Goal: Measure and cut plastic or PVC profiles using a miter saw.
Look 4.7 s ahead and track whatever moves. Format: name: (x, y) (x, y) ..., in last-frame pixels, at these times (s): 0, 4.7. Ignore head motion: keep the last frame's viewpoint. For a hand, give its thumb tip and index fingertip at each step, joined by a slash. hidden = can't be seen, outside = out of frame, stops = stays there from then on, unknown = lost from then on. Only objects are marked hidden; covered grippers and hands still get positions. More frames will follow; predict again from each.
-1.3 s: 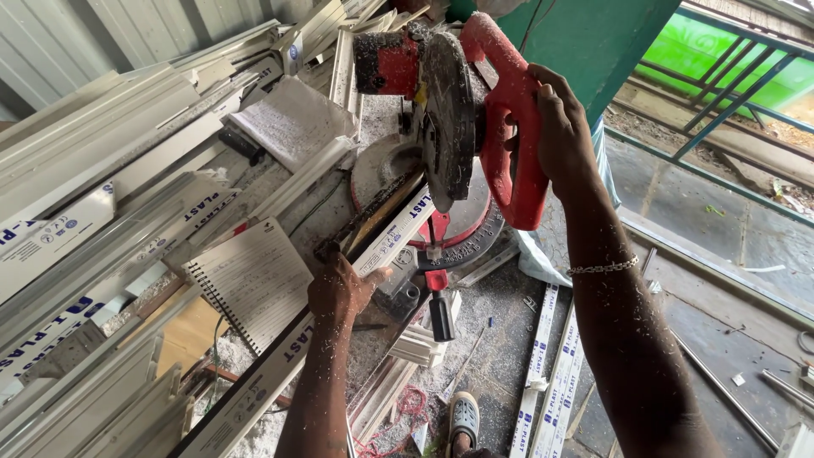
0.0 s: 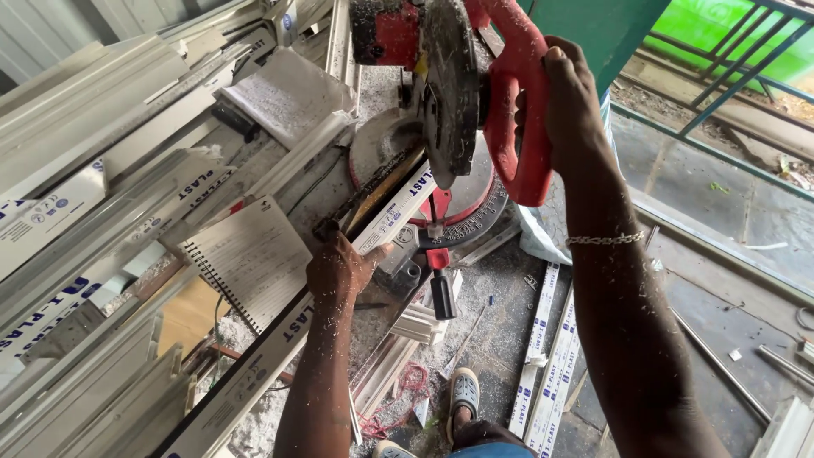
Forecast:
red miter saw head: (481, 95) outside
long white PVC profile: (286, 337) (266, 315)
left hand: (391, 251)/(343, 248) (515, 306)/(479, 293)
right hand: (557, 49)/(536, 38) (544, 314)/(535, 309)

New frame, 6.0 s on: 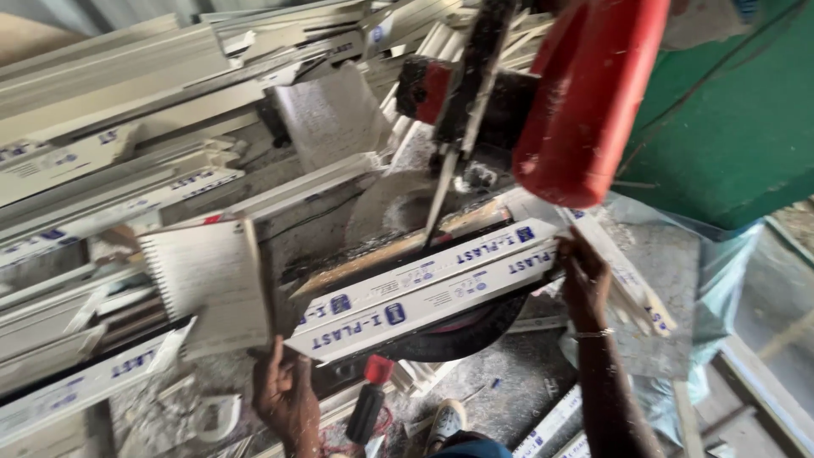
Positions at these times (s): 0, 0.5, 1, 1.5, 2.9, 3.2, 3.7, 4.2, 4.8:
short mitered white PVC profile: (426, 309) (425, 305) (415, 307) (419, 309) (405, 326) stops
white tape measure: (216, 417) (216, 417) (216, 417) (216, 417) (216, 417) (191, 426) (203, 411) (217, 393) (221, 398)
left hand: (305, 357)/(279, 337) (301, 357)/(284, 340) (274, 361)/(264, 346) (272, 375)/(268, 348) (269, 377)/(250, 368) (232, 408)/(218, 394) (295, 406)/(291, 371) (252, 371)/(246, 357) (255, 380)/(243, 384)
right hand: (568, 255)/(572, 231) (572, 252)/(568, 239) (556, 250)/(551, 236) (559, 255)/(555, 238) (581, 268)/(583, 260) (498, 417)/(491, 369) (507, 370)/(456, 377) (582, 233)/(570, 233) (563, 224)/(566, 231)

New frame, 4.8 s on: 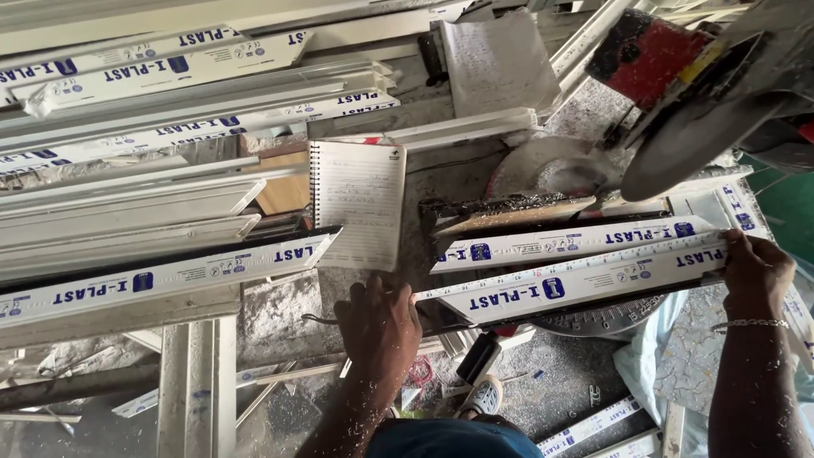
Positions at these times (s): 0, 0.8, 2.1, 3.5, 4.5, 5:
short mitered white PVC profile: (579, 285) (579, 285) (579, 285) (579, 285) (573, 318) (589, 335)
short mitered white PVC profile: (566, 244) (566, 244) (566, 244) (566, 244) (566, 244) (518, 264)
white tape measure: (388, 305) (392, 287) (382, 280) (391, 281) hidden hidden
left hand: (412, 298)/(399, 299) (408, 284)/(402, 278) (404, 276)/(395, 273) (405, 281)/(395, 279) (435, 290)/(417, 262) (409, 302)/(402, 267)
right hand: (734, 232)/(730, 240) (746, 220)/(729, 223) (734, 236)/(729, 243) (731, 248)/(733, 236) (587, 337)/(589, 299) (628, 354)/(618, 313)

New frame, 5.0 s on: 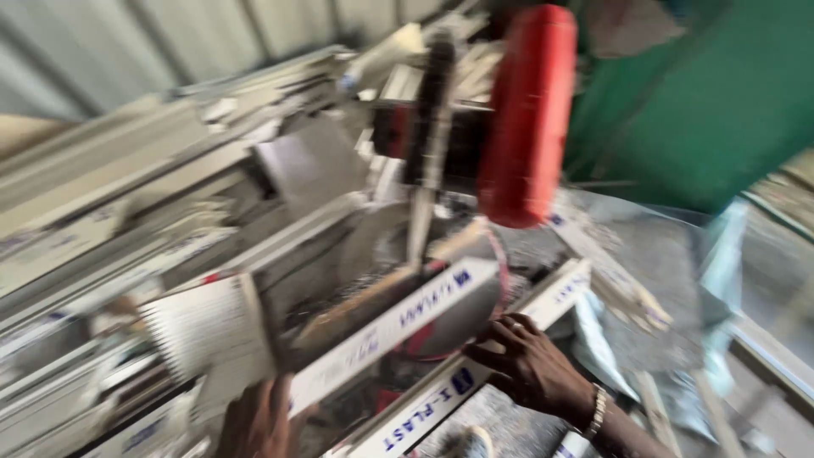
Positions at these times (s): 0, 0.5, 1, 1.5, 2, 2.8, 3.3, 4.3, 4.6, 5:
short mitered white PVC profile: (471, 371) (463, 334) (438, 341) (442, 335) (439, 363) (448, 337) (406, 342) (403, 336) (395, 342) (397, 340)
short mitered white PVC profile: (394, 327) (140, 385) (265, 201) (245, 223) stops
short mitered white PVC profile: (610, 267) (610, 267) (585, 253) (649, 278) (562, 291) (413, 314) (395, 315) stops
left hand: (302, 410)/(284, 378) outside (223, 268)/(193, 250) (362, 385)/(343, 348) (352, 418)/(332, 375) (365, 384)/(317, 358) (308, 407)/(261, 388) (307, 411)/(276, 392) (305, 410)/(262, 398) (308, 408)/(281, 387)
right hand: (485, 385)/(462, 350) (469, 336)/(466, 301) (587, 269)/(601, 256) (707, 343)/(735, 307) unknown

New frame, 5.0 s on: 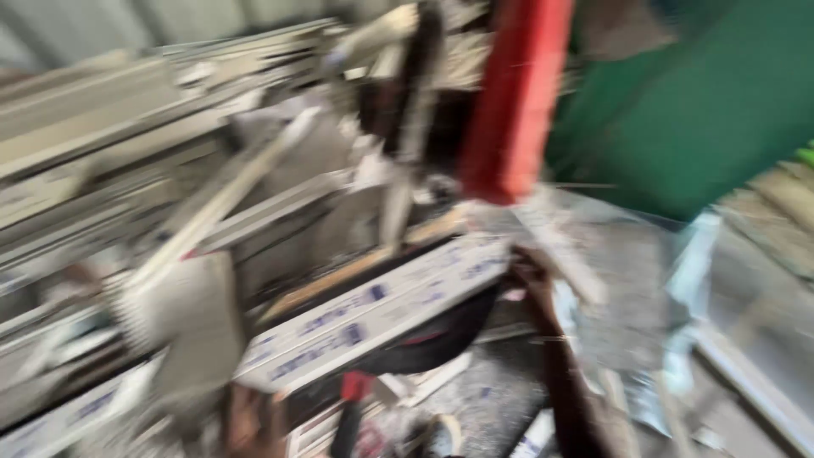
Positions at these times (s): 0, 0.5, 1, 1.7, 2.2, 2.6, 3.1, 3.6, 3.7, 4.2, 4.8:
short mitered white PVC profile: (375, 324) (406, 310) (413, 304) (404, 308) (383, 319) (391, 328) (365, 340) stops
short mitered white PVC profile: (371, 295) (397, 283) (405, 275) (405, 276) (385, 288) (400, 280) stops
white tape measure: (224, 431) (224, 431) (224, 431) (224, 431) (220, 434) (217, 437) (213, 440) (211, 429) (226, 420) (198, 428) (197, 429)
left hand: (279, 391)/(252, 368) (284, 390)/(235, 379) (294, 385)/(252, 372) (293, 385)/(253, 373) (289, 390)/(251, 373) (276, 399)/(254, 393) (260, 436)/(242, 418) (238, 426)/(227, 402) (245, 420)/(232, 400) (225, 413)/(214, 411) (223, 413)/(213, 417)
right hand: (516, 265)/(512, 245) (517, 262)/(517, 240) (523, 256)/(521, 238) (523, 253)/(519, 236) (514, 259)/(511, 235) (509, 264)/(515, 249) (455, 379)/(446, 372) (535, 251)/(522, 244) (534, 229)/(530, 223) (519, 230)/(531, 222) (519, 228)/(532, 225)

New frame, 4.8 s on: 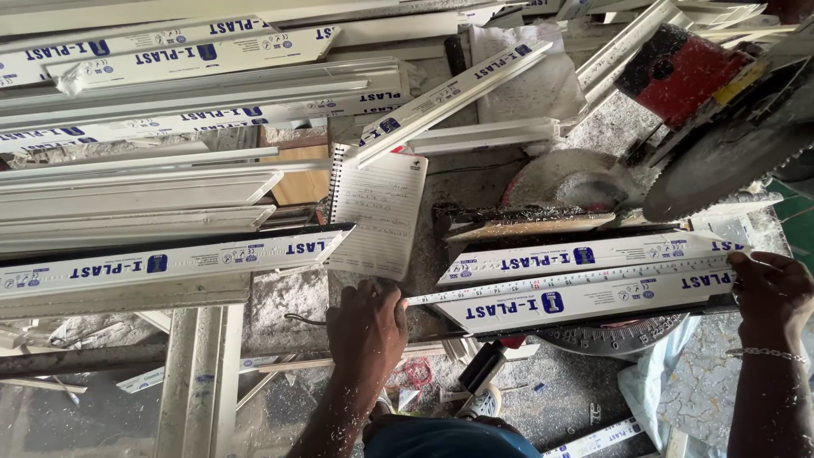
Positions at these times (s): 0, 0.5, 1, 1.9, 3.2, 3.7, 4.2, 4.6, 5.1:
short mitered white PVC profile: (581, 302) (581, 302) (581, 302) (581, 302) (581, 302) (581, 302) (581, 302) (581, 302) (603, 304)
short mitered white PVC profile: (584, 257) (584, 257) (584, 257) (584, 257) (584, 257) (534, 260) (395, 168) (510, 99) (508, 107)
short mitered white PVC profile: hidden hidden hidden hidden (756, 259) (742, 366) (750, 382) (759, 399) (620, 255)
white tape measure: (379, 305) (380, 298) (380, 287) (378, 289) hidden hidden (397, 310) stops
left hand: (403, 303)/(392, 301) (398, 297)/(390, 291) (403, 284)/(392, 278) (402, 286)/(392, 281) outside (426, 277)/(447, 256) (310, 234)/(288, 207) (422, 150)/(409, 116) (483, 333)/(455, 279)
right hand: (734, 258)/(752, 261) (739, 250)/(758, 250) (750, 257)/(764, 256) (746, 251)/(759, 260) (754, 327)/(794, 320) (688, 416)/(706, 412) unknown

